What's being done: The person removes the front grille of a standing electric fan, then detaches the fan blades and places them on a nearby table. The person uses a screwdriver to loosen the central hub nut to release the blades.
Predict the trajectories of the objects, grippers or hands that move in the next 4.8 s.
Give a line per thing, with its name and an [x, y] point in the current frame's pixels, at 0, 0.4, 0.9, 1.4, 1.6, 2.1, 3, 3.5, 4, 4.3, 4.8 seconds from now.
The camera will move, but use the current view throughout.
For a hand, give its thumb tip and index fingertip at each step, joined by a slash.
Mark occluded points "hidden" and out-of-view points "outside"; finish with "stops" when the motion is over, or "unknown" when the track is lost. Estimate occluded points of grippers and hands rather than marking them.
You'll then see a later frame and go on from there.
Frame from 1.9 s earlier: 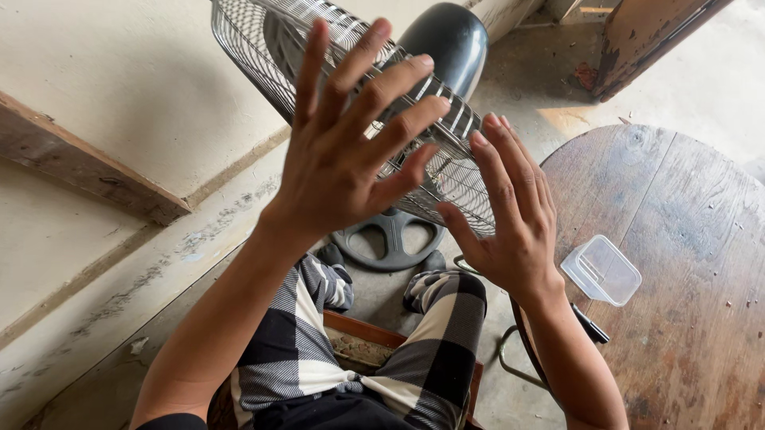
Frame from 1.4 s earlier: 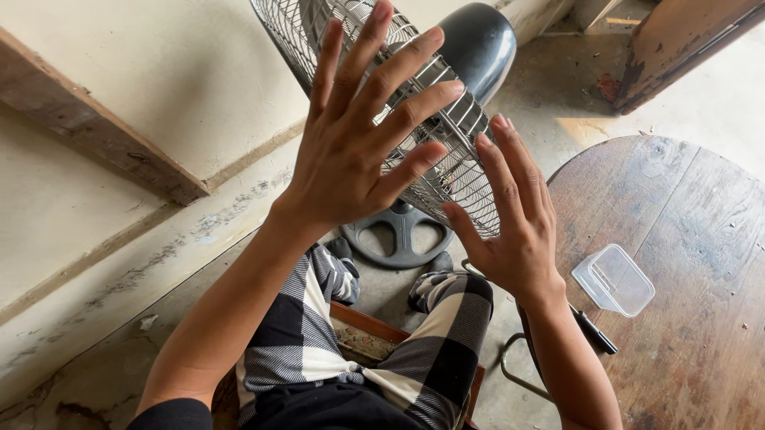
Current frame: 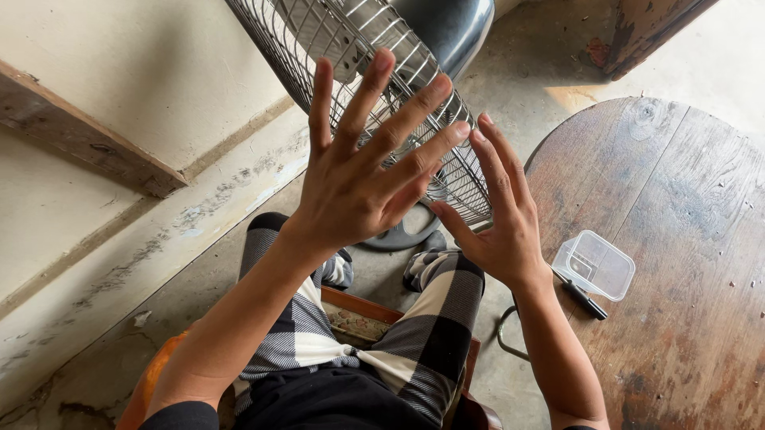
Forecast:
left hand: [430, 155]/[463, 132] [416, 153]/[461, 143] [452, 189]/[466, 148] [423, 183]/[451, 168] [425, 186]/[451, 168] [428, 207]/[450, 167] [429, 208]/[449, 171] [424, 203]/[445, 165] [426, 202]/[437, 163] [428, 198]/[436, 162] [428, 194]/[430, 162]
right hand: [430, 208]/[476, 135] [430, 212]/[475, 140] [429, 214]/[472, 146] [426, 219]/[463, 155] [429, 219]/[463, 163] [441, 213]/[468, 174] [443, 214]/[460, 197] [441, 210]/[456, 197] [441, 215]/[458, 201] [445, 216]/[461, 203] [449, 220]/[462, 208]

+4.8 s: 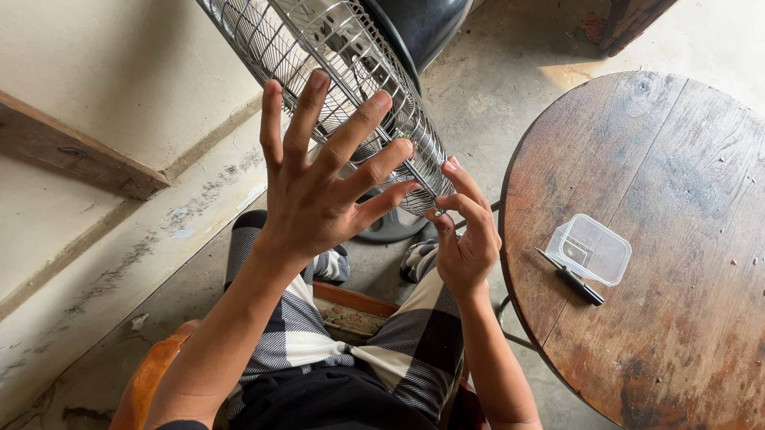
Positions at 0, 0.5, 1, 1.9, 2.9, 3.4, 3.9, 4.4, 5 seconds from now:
standing electric fan with wire grille: [344, 69] [341, 67] [325, 49] [322, 44] [346, 75] [350, 82] [353, 80] [347, 78] [337, 76]
left hand: [405, 184]/[403, 150] [404, 189]/[411, 147] [360, 158]/[330, 79] [392, 174]/[399, 139] [394, 214]/[343, 164] [394, 215]/[345, 170] [391, 219]/[345, 173] [387, 219]/[341, 175] [395, 215]/[350, 170]
right hand: [429, 209]/[442, 196] [437, 214]/[448, 190] [416, 165]/[404, 111] [416, 197]/[429, 139] [449, 202]/[453, 156] [457, 205]/[462, 169] [462, 213]/[464, 180] [460, 220]/[463, 182] [463, 217]/[460, 167]

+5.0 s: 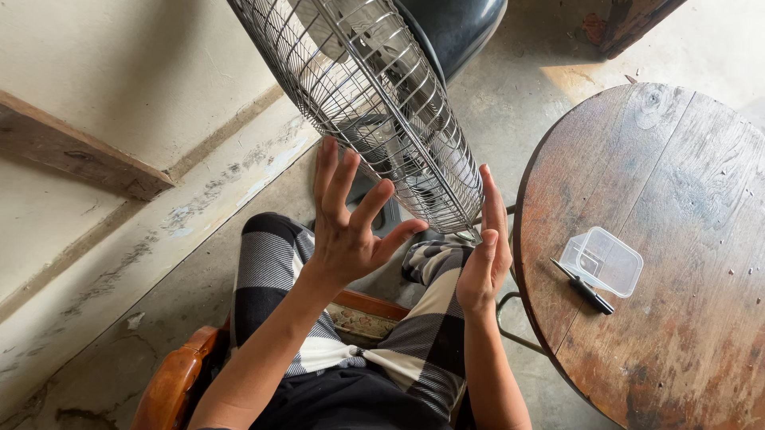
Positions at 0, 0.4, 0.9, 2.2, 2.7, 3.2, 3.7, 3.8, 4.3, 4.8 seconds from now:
standing electric fan with wire grille: [375, 84] [375, 86] [386, 78] [370, 106] [324, 110] [316, 120] [334, 127] [334, 128] [337, 135] [331, 138]
left hand: [424, 224]/[390, 182] [438, 222]/[419, 167] [445, 214]/[423, 157] [424, 242]/[363, 197] [371, 241]/[352, 237] [377, 240]/[380, 217] [388, 228]/[392, 203] [388, 229]/[391, 204] [399, 226]/[398, 202] [396, 223]/[396, 197]
right hand: [497, 231]/[490, 178] [495, 238]/[487, 175] [465, 210]/[484, 163] [522, 234]/[476, 196] [506, 218]/[459, 194] [443, 213]/[442, 195] [434, 216]/[436, 200] stops

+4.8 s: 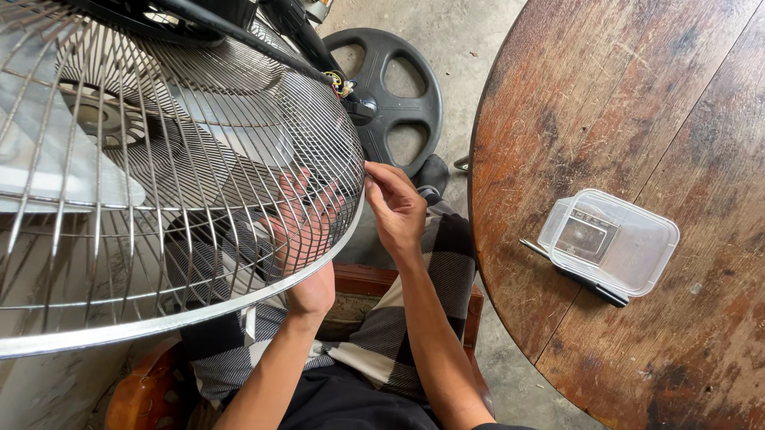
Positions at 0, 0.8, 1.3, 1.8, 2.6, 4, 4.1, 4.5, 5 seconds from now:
standing electric fan with wire grille: [149, 131] [145, 112] [139, 89] [40, 94] outside outside outside outside outside
left hand: [278, 229]/[294, 180] [260, 237]/[253, 196] [213, 260]/[142, 213] [160, 288]/outside [114, 269]/outside unknown
right hand: [368, 182]/[367, 163] [374, 187]/[378, 160] [385, 198]/[389, 168] [325, 291]/[361, 215] [48, 314]/outside [408, 265]/[422, 191] [424, 243]/[449, 178] [361, 201]/[432, 167] [439, 180]/[499, 170]

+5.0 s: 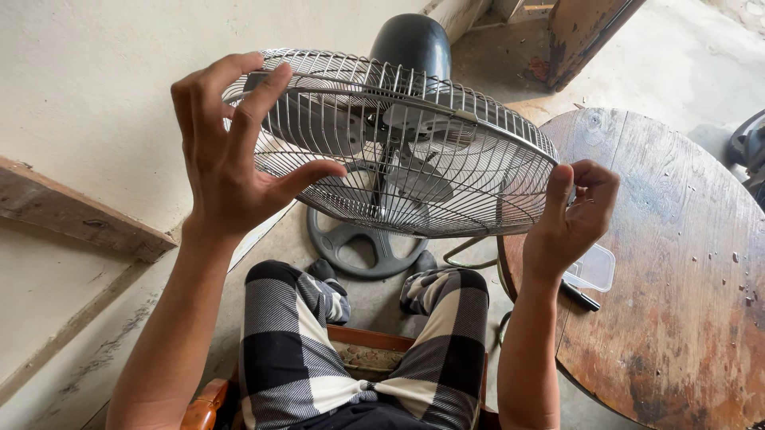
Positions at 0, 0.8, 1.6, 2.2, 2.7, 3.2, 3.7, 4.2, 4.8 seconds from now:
standing electric fan with wire grille: [392, 134] [393, 135] [403, 137] [414, 141] [420, 141] [425, 147] [423, 141] [429, 142] [430, 136]
left hand: [344, 173]/[286, 77] [309, 190]/[248, 57] [338, 197]/[264, 92] [343, 206]/[271, 121] [309, 208]/[270, 150] [280, 199]/[268, 182] [286, 204]/[277, 187] [311, 219]/[301, 202] [302, 218]/[297, 199]
right hand: [563, 169]/[565, 176] [567, 175]/[567, 180] [560, 164]/[575, 117] [481, 166]/[553, 113] [462, 176]/[523, 137] [399, 200]/[473, 170] [348, 226]/[426, 187] [358, 226]/[451, 192] [365, 220]/[457, 186]

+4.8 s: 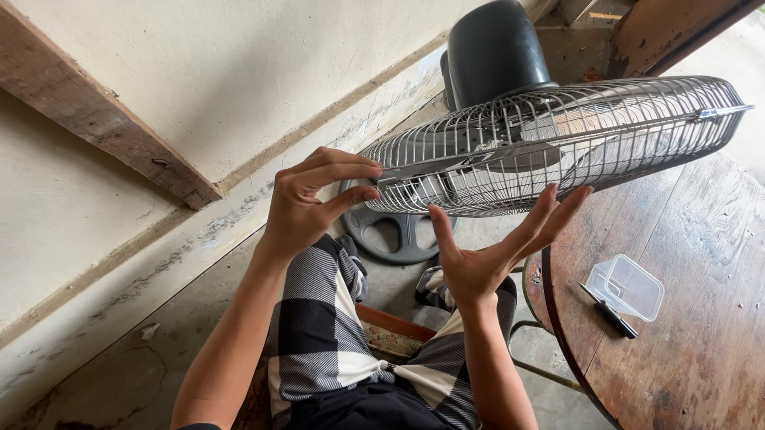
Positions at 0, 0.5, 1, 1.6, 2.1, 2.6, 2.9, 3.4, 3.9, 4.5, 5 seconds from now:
left hand: [374, 198]/[376, 178] [375, 201]/[374, 169] [373, 186]/[370, 167] [401, 188]/[392, 165] [404, 186]/[394, 168] [404, 191]/[392, 168] [401, 188]/[392, 168] [390, 180]/[383, 164] [390, 180]/[381, 165] [388, 177]/[379, 157] [382, 167]/[375, 148]
right hand: [432, 212]/[551, 197] [435, 204]/[549, 191] [434, 202]/[550, 188] [449, 202]/[568, 177] [448, 200]/[569, 182] [451, 201]/[571, 183] [452, 202]/[570, 182] [450, 202]/[563, 173] [455, 194]/[554, 178] [453, 197]/[551, 177] [458, 184]/[543, 145]

